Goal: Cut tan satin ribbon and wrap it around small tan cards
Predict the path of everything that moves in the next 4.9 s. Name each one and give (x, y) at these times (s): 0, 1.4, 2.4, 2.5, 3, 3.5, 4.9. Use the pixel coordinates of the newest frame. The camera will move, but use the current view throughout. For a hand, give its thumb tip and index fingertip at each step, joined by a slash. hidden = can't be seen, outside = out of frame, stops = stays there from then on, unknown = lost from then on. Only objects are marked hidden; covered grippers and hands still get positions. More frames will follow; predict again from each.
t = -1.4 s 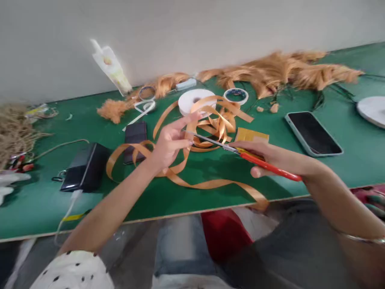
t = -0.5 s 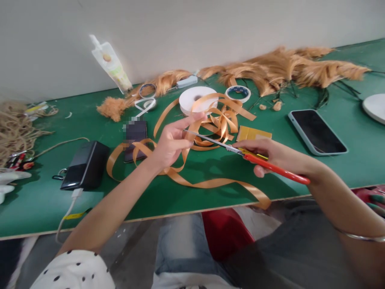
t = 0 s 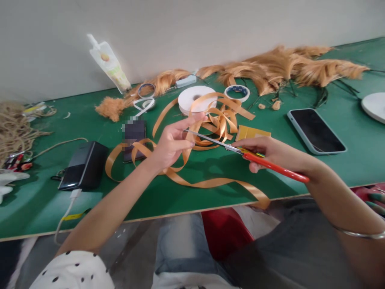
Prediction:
scissors with red and yellow handles: (244, 153) hidden (265, 151) stops
long tan satin ribbon: (190, 138) (190, 136) (213, 151) (213, 153) (214, 151) stops
left hand: (195, 145)/(204, 115) (195, 142)/(200, 110) (222, 160)/(221, 152) (222, 159)/(217, 162) (222, 158)/(211, 166) (219, 154)/(210, 161) (218, 152)/(207, 162)

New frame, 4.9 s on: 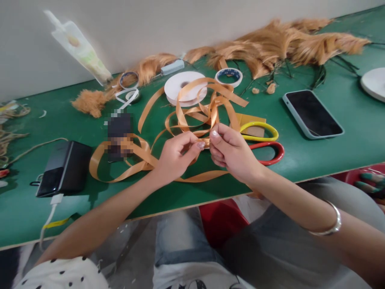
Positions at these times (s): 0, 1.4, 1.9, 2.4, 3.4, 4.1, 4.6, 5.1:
long tan satin ribbon: (205, 142) (202, 136) (202, 142) (200, 148) (201, 153) (202, 153) stops
left hand: (207, 143)/(196, 154) (199, 136)/(193, 150) (199, 140)/(199, 151) (197, 147)/(201, 161) (200, 151)/(197, 164) stops
right hand: (206, 128)/(217, 141) (207, 144)/(211, 149) (228, 123)/(227, 114) (240, 143)/(244, 152) (201, 153)/(206, 157) (204, 153)/(206, 157) stops

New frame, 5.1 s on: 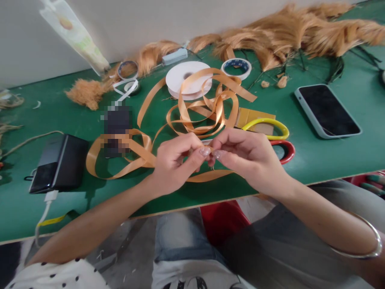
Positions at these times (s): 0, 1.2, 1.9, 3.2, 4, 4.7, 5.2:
scissors with red and yellow handles: (256, 131) (256, 131) (245, 143) (260, 125) (251, 128) (245, 144) (247, 144)
long tan satin ribbon: (209, 149) (206, 143) (202, 130) (180, 116) (179, 116) (186, 125) (187, 126)
left hand: (208, 151)/(204, 164) (201, 140)/(201, 157) (198, 130)/(199, 138) (181, 116)/(177, 113) (179, 114)/(180, 116) (190, 122)/(192, 125) (192, 123)/(193, 126)
right hand: (213, 154)/(216, 158) (212, 156)/(220, 166) (268, 146)/(238, 133) (265, 133)/(248, 120) (246, 143)/(239, 122) (233, 165)/(229, 137) (237, 163)/(231, 139)

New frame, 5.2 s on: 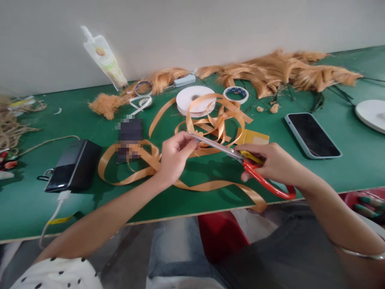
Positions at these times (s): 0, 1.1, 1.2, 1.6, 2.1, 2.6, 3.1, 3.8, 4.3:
scissors with red and yellow handles: (244, 159) (247, 162) (248, 161) (252, 160) stops
long tan satin ribbon: (195, 140) (199, 144) (203, 146) (211, 150) (212, 148) (210, 152) (210, 150) (210, 154) (211, 154)
left hand: (199, 139)/(200, 141) (202, 141)/(202, 144) (206, 145)/(206, 147) (210, 154)/(212, 155) (213, 152)/(212, 148) (215, 164)/(216, 152) (212, 162)/(210, 152) (210, 160)/(203, 156) (211, 159)/(201, 158)
right hand: (235, 175)/(230, 153) (260, 161)/(240, 158) (247, 159)/(233, 155) (222, 154)/(230, 163) (242, 129)/(240, 129) (209, 159)/(213, 164) (210, 150)/(212, 157) (210, 150)/(220, 159) (213, 147)/(220, 158)

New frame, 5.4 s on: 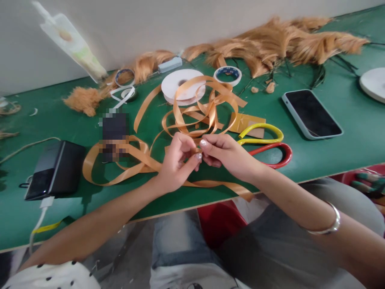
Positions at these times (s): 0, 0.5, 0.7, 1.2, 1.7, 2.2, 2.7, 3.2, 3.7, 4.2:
long tan satin ribbon: (198, 148) (198, 150) (197, 150) (196, 149) (198, 150) (198, 150) (192, 143) (197, 144) (197, 140) (196, 139)
left hand: (203, 155)/(192, 150) (204, 153)/(185, 148) (204, 153)/(184, 150) (204, 155)/(184, 154) (204, 155)/(189, 150) (202, 153)/(189, 148) (196, 146)/(184, 141) (203, 150)/(192, 143) (198, 143)/(188, 140) (193, 144)/(198, 152)
right hand: (196, 141)/(207, 159) (199, 137)/(211, 155) (199, 139)/(211, 155) (250, 91)/(259, 112) (241, 94)/(247, 111) (219, 123)/(219, 121) (199, 152)/(198, 154) (199, 145)/(201, 151) (201, 140)/(206, 147) (223, 117)/(231, 124)

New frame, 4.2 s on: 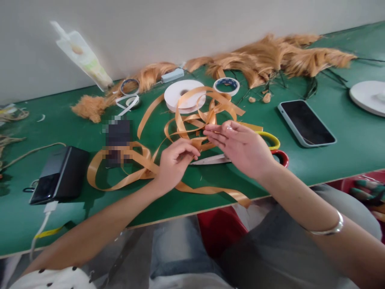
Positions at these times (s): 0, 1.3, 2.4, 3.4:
long tan satin ribbon: (196, 146) (204, 149) (196, 149) (196, 154)
left hand: (194, 151)/(198, 158) (200, 159)/(208, 160) (203, 156)/(196, 163) (195, 150)/(186, 164)
right hand: (221, 127)/(229, 133) (226, 123)/(235, 127) (205, 152)/(206, 161) (203, 158)/(207, 166)

